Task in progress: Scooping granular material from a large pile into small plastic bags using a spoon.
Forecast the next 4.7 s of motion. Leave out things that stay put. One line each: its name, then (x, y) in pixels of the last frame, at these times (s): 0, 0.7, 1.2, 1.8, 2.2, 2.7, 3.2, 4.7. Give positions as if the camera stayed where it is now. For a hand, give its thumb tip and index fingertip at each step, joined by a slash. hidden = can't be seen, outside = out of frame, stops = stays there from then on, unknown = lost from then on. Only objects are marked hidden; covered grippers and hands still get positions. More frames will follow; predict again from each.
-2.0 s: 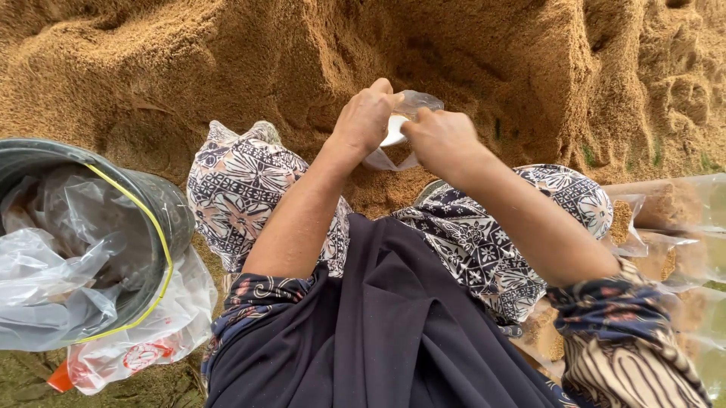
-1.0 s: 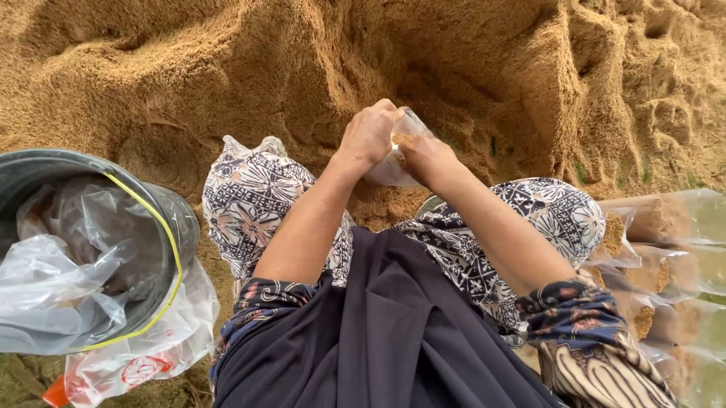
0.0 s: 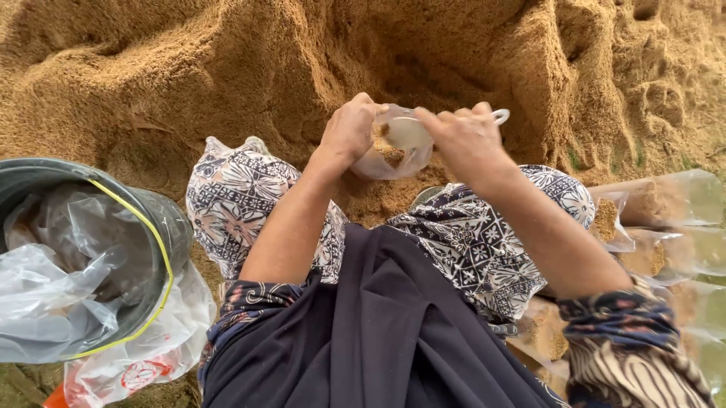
white plastic spoon: (431, 129) (403, 171) (427, 132) (437, 126) (448, 84) (418, 86) (370, 98) (442, 36)
left hand: (362, 123)/(384, 116) (377, 117)/(392, 112) (382, 120)/(375, 125) (374, 121)/(377, 118) (370, 127)/(380, 125) (373, 134)/(384, 124) (370, 133)/(386, 129) (365, 118)/(370, 120)
right hand: (446, 135)/(419, 117) (396, 196)/(398, 161) (454, 125)/(435, 134) (459, 127)/(445, 104) (459, 101)/(454, 83) (419, 95)/(424, 85) (370, 95)/(366, 86) (470, 44)/(461, 33)

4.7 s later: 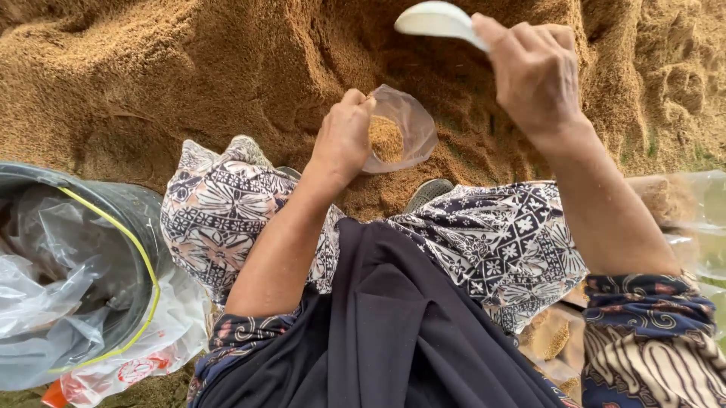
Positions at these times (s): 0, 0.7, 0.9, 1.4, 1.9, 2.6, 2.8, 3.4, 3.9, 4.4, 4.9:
white plastic spoon: (456, 25) (363, 87) (368, 83) (383, 68) (448, 106) (448, 55) (476, 61) (359, 66) (384, 52) (445, 87) (397, 117)
small clear plastic bag of granules: (394, 133) (386, 138) (380, 131) (397, 143) (396, 141) (394, 128) (400, 133) (382, 123) (397, 136) (390, 127) (383, 126)
left hand: (366, 116)/(372, 117) (370, 143)/(387, 114) (370, 137)/(388, 109) (373, 125)/(385, 115) (359, 124)/(385, 95) (362, 112)/(384, 90) (374, 115)/(390, 99) (376, 130)/(394, 97) (373, 120)/(386, 109) (362, 91)/(380, 84) (367, 104)/(373, 91)
right hand: (488, 35)/(478, 22) (366, 91)/(365, 86) (355, 84)/(353, 79) (401, 80)/(396, 67) (472, 118)/(456, 110) (486, 61)/(473, 58) (498, 72)/(490, 61) (368, 74)/(365, 65) (398, 63)/(394, 49) (476, 100)/(466, 101) (428, 113)/(427, 111)

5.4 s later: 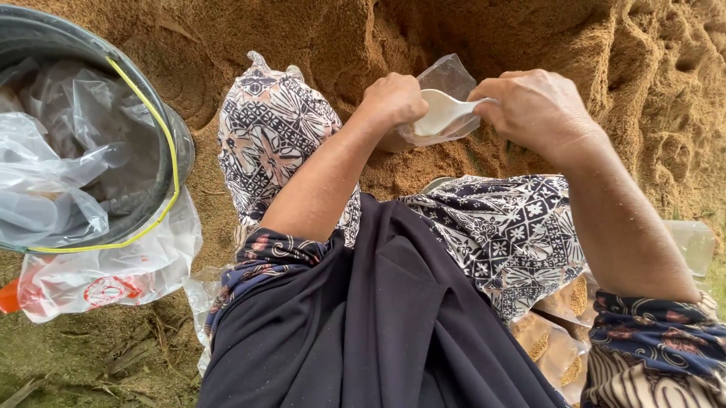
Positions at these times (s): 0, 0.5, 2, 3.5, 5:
white plastic spoon: (450, 110) (421, 122) (447, 99) (417, 112) (485, 72)
small clear plastic bag of granules: (431, 107) (429, 105) (430, 111) (420, 123) (451, 117)
left hand: (413, 105)/(408, 107) (417, 99)/(407, 112) (430, 88)/(419, 79) (414, 80)/(413, 86) (453, 93)/(420, 73)
right hand: (476, 103)/(476, 99) (439, 115)/(443, 113) (468, 105)/(472, 113) (440, 123)/(431, 111) (481, 107)/(489, 107)

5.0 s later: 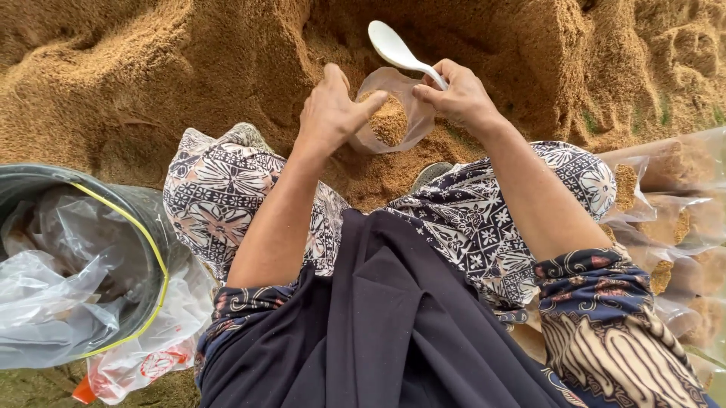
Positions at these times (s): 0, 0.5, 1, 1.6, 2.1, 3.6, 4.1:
white plastic spoon: (405, 57) (401, 75) (403, 71) (390, 89) (393, 90) (360, 117) (365, 122)
small clear plastic bag of granules: (390, 113) (383, 116) (389, 124) (370, 120) (372, 121) (372, 121) (370, 127)
left hand: (381, 92)/(343, 84) (340, 90)/(344, 88) (367, 130)/(354, 124) (343, 97)/(340, 81) (338, 109)/(344, 91) (353, 109)/(364, 87) (338, 110)/(368, 100)
right hand: (415, 92)/(424, 88) (427, 108)/(428, 102) (416, 113)/(423, 103) (407, 128)/(416, 118) (417, 131)/(420, 119) (381, 129)/(370, 121) (385, 128)/(376, 121)

